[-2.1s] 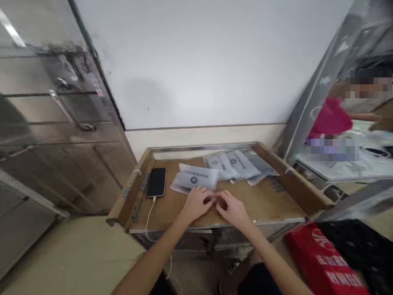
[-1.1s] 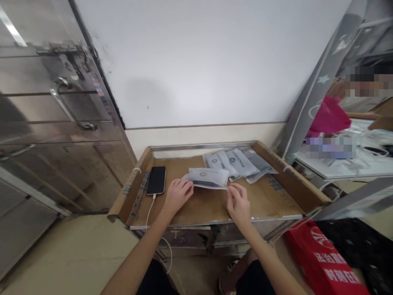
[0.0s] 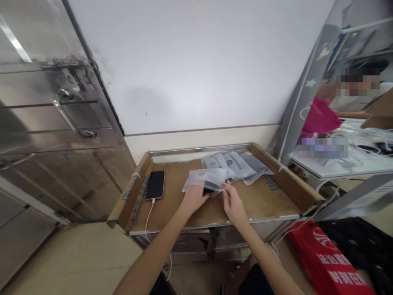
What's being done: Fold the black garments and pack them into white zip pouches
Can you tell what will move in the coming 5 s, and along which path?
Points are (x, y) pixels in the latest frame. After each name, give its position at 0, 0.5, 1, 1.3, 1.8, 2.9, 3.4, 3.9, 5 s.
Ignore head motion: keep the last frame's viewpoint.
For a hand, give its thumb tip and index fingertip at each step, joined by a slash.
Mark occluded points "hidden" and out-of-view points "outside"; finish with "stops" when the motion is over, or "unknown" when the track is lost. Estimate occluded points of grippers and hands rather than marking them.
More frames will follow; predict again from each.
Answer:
white frosted zip pouch: (206, 179) (186, 185) stops
black garment: (211, 187) (197, 200) (201, 194) (206, 198) (214, 211) (206, 202) (212, 202) (212, 203) (213, 206)
left hand: (207, 193)/(206, 178) (194, 209)/(198, 196) (204, 195)/(196, 181) (195, 190)/(195, 183) unknown
right hand: (225, 193)/(221, 187) (212, 185)/(204, 181) (209, 194)/(210, 179) (215, 185)/(218, 185) (234, 191)/(231, 182) (216, 187)/(216, 176) (202, 197)/(199, 186) (227, 174)/(224, 173) (249, 221)/(243, 214)

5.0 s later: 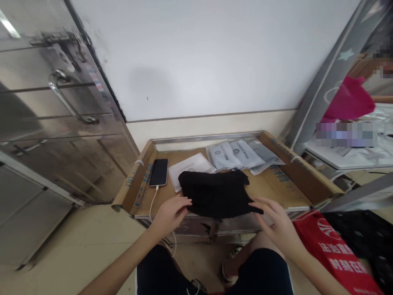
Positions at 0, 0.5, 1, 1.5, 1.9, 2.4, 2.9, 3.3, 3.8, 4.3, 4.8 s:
black garment: (217, 194) (209, 185) (225, 180) (227, 182) (229, 186) (233, 187) (239, 205) (218, 204) (214, 191) (209, 192) (205, 186)
left hand: (187, 206)/(192, 202) (191, 185)/(180, 168) (217, 166)/(208, 150) (244, 192)/(229, 172) (234, 181)/(233, 168) (243, 197)/(247, 186) (211, 196)/(214, 186) (187, 180)/(190, 179) (196, 184)/(196, 185) (197, 185)/(197, 187) (193, 182)/(190, 185)
right hand: (255, 211)/(249, 204) (230, 180)/(229, 171) (206, 189)/(212, 177) (202, 190)/(209, 176) (252, 218)/(248, 205) (245, 182)/(245, 175) (243, 203)/(242, 198) (226, 197)/(222, 194) (220, 187)/(218, 185) (215, 183)/(212, 180) (208, 177)/(205, 178)

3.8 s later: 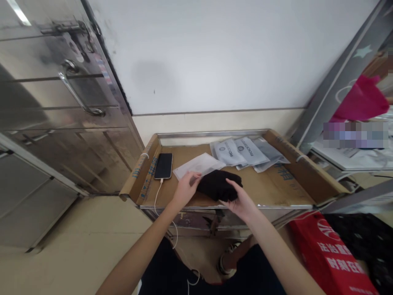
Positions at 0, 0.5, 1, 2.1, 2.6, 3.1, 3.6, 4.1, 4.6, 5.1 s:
white frosted zip pouch: (198, 166) (198, 168) (197, 167) (198, 170) (192, 175) (194, 173) (194, 177) (193, 176) (191, 187) (187, 167)
black garment: (219, 186) (214, 187) (210, 181) (207, 170) (203, 175) (205, 182) (207, 180) (207, 180) hidden hidden
left hand: (200, 179)/(201, 180) (202, 179)/(202, 181) (198, 177)/(195, 179) (207, 180)/(209, 180) (202, 178)/(203, 178) (204, 186)/(207, 185) (192, 205)/(198, 199) (191, 199)/(197, 199) (185, 213)/(192, 214) (196, 181)/(201, 169)
right hand: (224, 183)/(222, 181) (219, 178)/(216, 176) (213, 172)/(210, 173) (199, 169)/(196, 170) (195, 169)/(196, 174) (208, 173)/(205, 173) (209, 196)/(207, 192) (203, 201)/(198, 198) (222, 173)/(215, 170) (228, 166)/(226, 160)

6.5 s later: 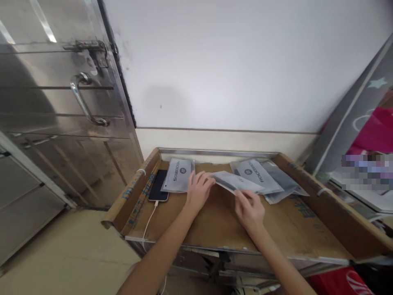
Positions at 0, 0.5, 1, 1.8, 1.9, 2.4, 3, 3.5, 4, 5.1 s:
white frosted zip pouch: (235, 183) (229, 180) (226, 179) (212, 179) (213, 179) stops
black garment: hidden (230, 183) (225, 182) (224, 196) (226, 209) (219, 214) (209, 203) (212, 206) (221, 218) (221, 211)
left hand: (211, 183)/(214, 181) (215, 189)/(220, 185) (216, 189)/(215, 188) (212, 202)/(215, 193) (211, 213)/(216, 201) (213, 219)/(216, 199) (195, 182)/(190, 168) (200, 224)/(194, 189) (205, 223)/(202, 200) unknown
right hand: (240, 196)/(236, 191) (250, 190)/(249, 184) (245, 190)/(243, 184) (238, 192)/(233, 187) (237, 193)/(232, 190) (226, 220)/(229, 203) (243, 231)/(228, 215) (242, 222)/(241, 214) (230, 202)/(228, 195) unknown

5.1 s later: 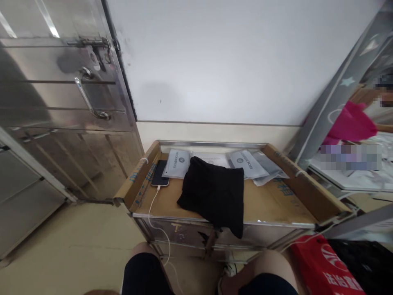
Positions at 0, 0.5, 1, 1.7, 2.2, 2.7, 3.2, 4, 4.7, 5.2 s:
black garment: (214, 193) (214, 193) (214, 193) (206, 193) (218, 198) (215, 197) (214, 200) (208, 187) (233, 193) (234, 189)

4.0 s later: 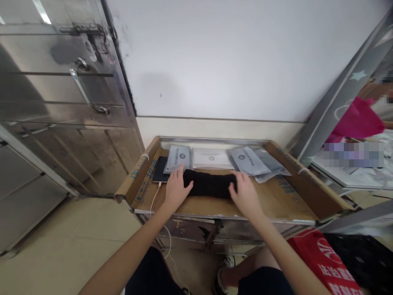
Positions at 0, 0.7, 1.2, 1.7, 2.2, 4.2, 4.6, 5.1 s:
white frosted zip pouch: (212, 159) (212, 159) (212, 159) (212, 159) (212, 159) (202, 152) (203, 155) (209, 154)
black garment: (209, 184) (235, 190) (235, 186) (225, 186) (229, 188) hidden (213, 166) (215, 164)
left hand: (191, 181)/(184, 165) (253, 176)/(243, 160) (245, 196)/(237, 175) (221, 187)/(224, 173) (221, 183)/(222, 170) (206, 164)/(206, 164) (211, 166)/(211, 168) (214, 171)/(217, 171)
right hand: (229, 184)/(228, 173) (210, 192)/(214, 179) unknown

